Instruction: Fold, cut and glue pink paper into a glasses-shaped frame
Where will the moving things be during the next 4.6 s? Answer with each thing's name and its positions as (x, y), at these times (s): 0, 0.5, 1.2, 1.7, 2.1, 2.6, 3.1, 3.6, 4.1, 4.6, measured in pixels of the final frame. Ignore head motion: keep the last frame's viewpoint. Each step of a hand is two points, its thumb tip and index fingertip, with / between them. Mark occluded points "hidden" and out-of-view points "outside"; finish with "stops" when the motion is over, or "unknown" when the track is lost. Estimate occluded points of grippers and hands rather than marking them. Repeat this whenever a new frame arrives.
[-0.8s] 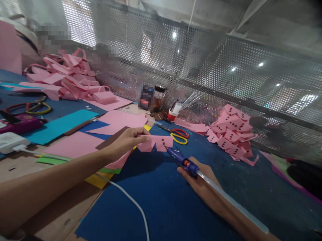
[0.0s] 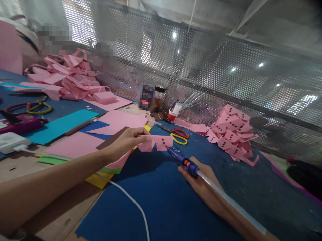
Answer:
pink paper glasses frame: (155, 142) (155, 142) (152, 136) (149, 132) (149, 132) (150, 132) (154, 137) (155, 140) (155, 141) (156, 143)
blue hot glue gun: (186, 164) (187, 163) (194, 153) (189, 155) (187, 155) (191, 154) (192, 160) (190, 164) (186, 168) (185, 173)
left hand: (151, 138)/(150, 142) (150, 138)/(150, 141) (148, 133)/(148, 135) (145, 130)/(144, 132) (145, 131)/(144, 133) (146, 131)/(145, 133) (149, 135)/(149, 137) (150, 137)/(152, 139) (150, 138)/(151, 140) (150, 139)/(151, 142)
right hand: (182, 168)/(191, 175) (182, 168)/(190, 175) (187, 159)/(189, 169) (184, 162)/(186, 167) (183, 162)/(185, 166) (185, 161)/(186, 165) (183, 166)/(184, 169) (182, 168)/(188, 174) (186, 172)/(184, 168) (192, 175)/(186, 171)

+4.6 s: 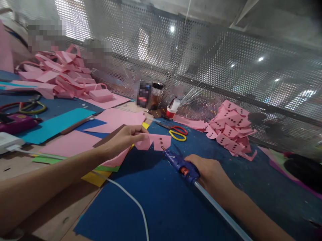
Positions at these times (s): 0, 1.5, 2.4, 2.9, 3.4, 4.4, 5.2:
pink paper glasses frame: (153, 140) (153, 142) (153, 142) (154, 141) (178, 158) (186, 161) (181, 150)
blue hot glue gun: (184, 169) (182, 169) (182, 169) (197, 153) (220, 155) (227, 156) (200, 175)
left hand: (147, 137)/(149, 139) (149, 138)/(149, 141) (149, 137)/(148, 140) (150, 137)/(149, 141) (174, 154)/(171, 154) (169, 153)/(170, 152) (164, 148)/(165, 148)
right hand: (190, 171)/(184, 167) (189, 171)/(184, 166) (190, 172)/(184, 167) (191, 159)/(189, 159) (202, 160)/(200, 158) (210, 161)/(208, 159) (192, 183)/(189, 180)

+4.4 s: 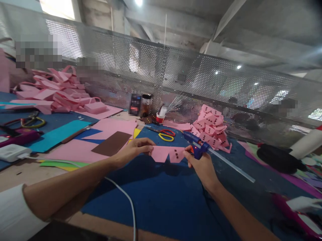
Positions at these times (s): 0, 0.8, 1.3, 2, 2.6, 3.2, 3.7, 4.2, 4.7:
pink paper glasses frame: (168, 153) (164, 145) (165, 147) (165, 148) (165, 148) (165, 147) (164, 147) (165, 147) (159, 140)
blue hot glue gun: (198, 146) (177, 162) (174, 163) (173, 165) (173, 165) (173, 165) (173, 165) (174, 164) (177, 153)
left hand: (154, 147)/(156, 148) (150, 144)/(152, 145) (151, 146)/(152, 146) (152, 147)/(153, 147) (152, 147)/(153, 147) (152, 147)/(153, 147) (152, 147)/(153, 147) (151, 146)/(152, 146) (147, 140)/(148, 140)
right hand: (186, 151)/(186, 150) (171, 166)/(171, 167) (170, 167)/(174, 172) (169, 169)/(173, 172) (169, 170)/(174, 173) (169, 170)/(176, 175) (169, 169)/(177, 175) (170, 168)/(178, 175) (168, 159)/(169, 164)

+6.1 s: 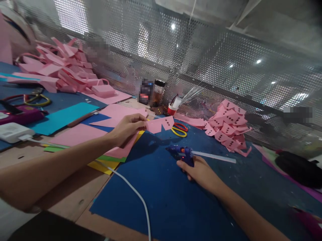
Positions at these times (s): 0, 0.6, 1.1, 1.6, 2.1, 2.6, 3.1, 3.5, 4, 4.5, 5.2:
pink paper glasses frame: (160, 124) (163, 127) (169, 137) (171, 140) stops
blue hot glue gun: (183, 153) (192, 156) (188, 163) (184, 165) (181, 163) (180, 162) (180, 164) (188, 160) (182, 163) stops
left hand: (148, 125)/(149, 125) (149, 127)/(150, 127) (154, 135)/(157, 135) (157, 137)/(158, 138) stops
right hand: (179, 160)/(181, 165) (183, 162)/(184, 166) (181, 166)/(186, 169) (181, 168)/(180, 167) (181, 168)/(180, 165) (183, 170)/(180, 165) (182, 169)/(179, 166) (183, 164)/(186, 165) (178, 168)/(181, 167) stops

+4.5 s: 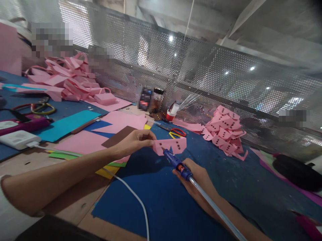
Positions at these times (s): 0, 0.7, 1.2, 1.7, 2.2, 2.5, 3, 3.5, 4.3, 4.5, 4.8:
blue hot glue gun: (180, 167) (179, 166) (179, 167) (179, 167) (188, 161) (199, 163) (212, 185) (211, 189) (209, 173) (194, 169) (187, 170)
left hand: (156, 143)/(157, 143) (155, 143)/(157, 144) (155, 143)/(157, 143) (155, 143)/(157, 143) (155, 141)/(156, 142) (154, 139)/(155, 138) (154, 138)/(154, 137) (154, 139)/(154, 137) (157, 142)/(157, 142) stops
right hand: (177, 170)/(181, 171) (178, 171)/(183, 172) (181, 172)/(184, 174) (181, 172)/(184, 174) (181, 168)/(184, 173) (190, 172)/(191, 174) (207, 197)/(210, 201) (209, 205)/(217, 214) (198, 183)/(199, 185) (186, 177)/(191, 182) (180, 176)/(187, 178)

